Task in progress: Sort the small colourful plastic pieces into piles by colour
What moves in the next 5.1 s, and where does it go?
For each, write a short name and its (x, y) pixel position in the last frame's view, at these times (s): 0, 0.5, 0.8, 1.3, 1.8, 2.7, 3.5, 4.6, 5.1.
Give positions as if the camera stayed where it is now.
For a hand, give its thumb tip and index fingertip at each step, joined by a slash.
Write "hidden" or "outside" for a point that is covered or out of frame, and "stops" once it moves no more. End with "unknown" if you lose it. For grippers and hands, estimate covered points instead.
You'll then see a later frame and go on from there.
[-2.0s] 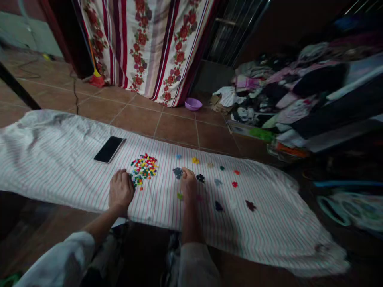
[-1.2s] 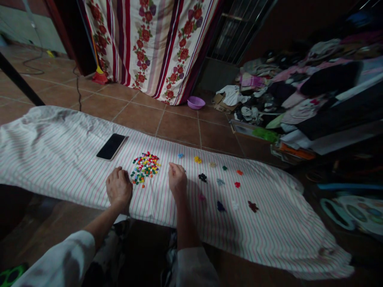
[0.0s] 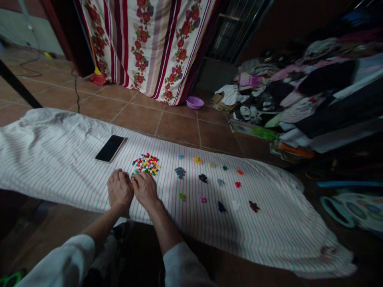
small beige plastic piece: hidden hidden (152, 169) (181, 165) (194, 164) (211, 163) hidden hidden hidden
left hand: (128, 178)/(127, 175) (130, 178)/(128, 175) (130, 177)/(128, 175) (130, 178)/(129, 175) (129, 177)/(129, 176) (129, 177)/(129, 175) (129, 177)/(129, 175) (133, 185)/(131, 175) (147, 184)/(140, 168)
right hand: (133, 180)/(130, 178) (140, 177)/(136, 175) (153, 170)/(151, 168) (184, 165)/(183, 163) unknown

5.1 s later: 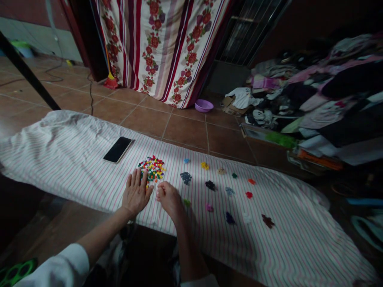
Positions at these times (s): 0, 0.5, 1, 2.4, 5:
left hand: (151, 187)/(146, 171) (153, 182)/(155, 170) (147, 192)/(151, 178) (139, 206)/(145, 190) unknown
right hand: (161, 188)/(156, 189) (161, 188)/(157, 189) (161, 187)/(157, 188) (160, 184)/(157, 189) (153, 192)/(150, 190)

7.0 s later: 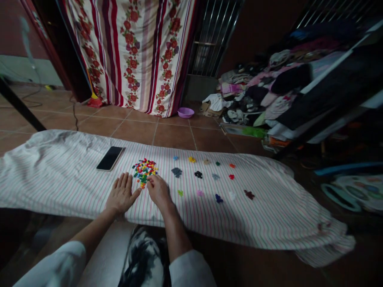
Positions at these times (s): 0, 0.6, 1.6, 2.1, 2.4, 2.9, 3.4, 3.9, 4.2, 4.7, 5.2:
small dark green plastic piece: hidden (146, 176) (194, 170) (216, 167) (221, 166) (219, 164) (218, 166) hidden hidden hidden hidden
left hand: (139, 190)/(130, 177) (139, 189)/(131, 176) (138, 190)/(130, 176) (133, 185)/(132, 180) (133, 185)/(134, 181) (132, 188)/(135, 186) (134, 185)/(133, 181) (134, 183)/(133, 177) stops
right hand: (149, 182)/(146, 180) (146, 178)/(143, 175) (170, 190)/(168, 184) (217, 170)/(216, 168) (225, 167)/(222, 164) (221, 164)/(217, 163) (221, 166)/(216, 163) (196, 160)/(193, 158) (149, 178)/(146, 177) stops

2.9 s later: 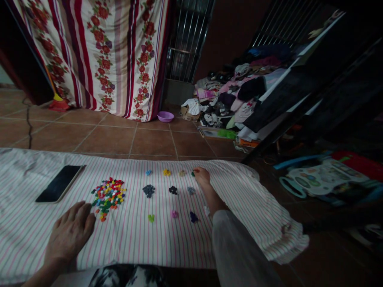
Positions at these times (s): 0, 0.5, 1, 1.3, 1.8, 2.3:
left hand: (86, 221)/(93, 216) (89, 216)/(91, 209) (89, 214)/(90, 203) stops
right hand: (196, 172)/(192, 170) (196, 175)/(191, 172) (169, 172)/(166, 170) (112, 202)/(107, 202) stops

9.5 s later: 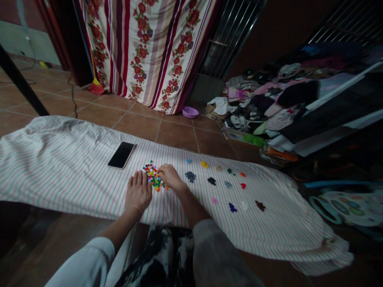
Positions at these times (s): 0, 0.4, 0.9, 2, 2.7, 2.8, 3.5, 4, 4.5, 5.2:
small black plastic piece: hidden hidden (163, 166) (217, 179) (215, 182) (214, 182) (211, 179) hidden hidden hidden
right hand: (159, 174)/(156, 175) (159, 173)/(157, 174) (164, 167)/(161, 167) (219, 180)/(217, 178) (217, 187)/(214, 180) (216, 187)/(213, 180) (210, 185)/(210, 177) (208, 176)/(206, 173) (180, 174)/(174, 171) (163, 172)/(159, 172)

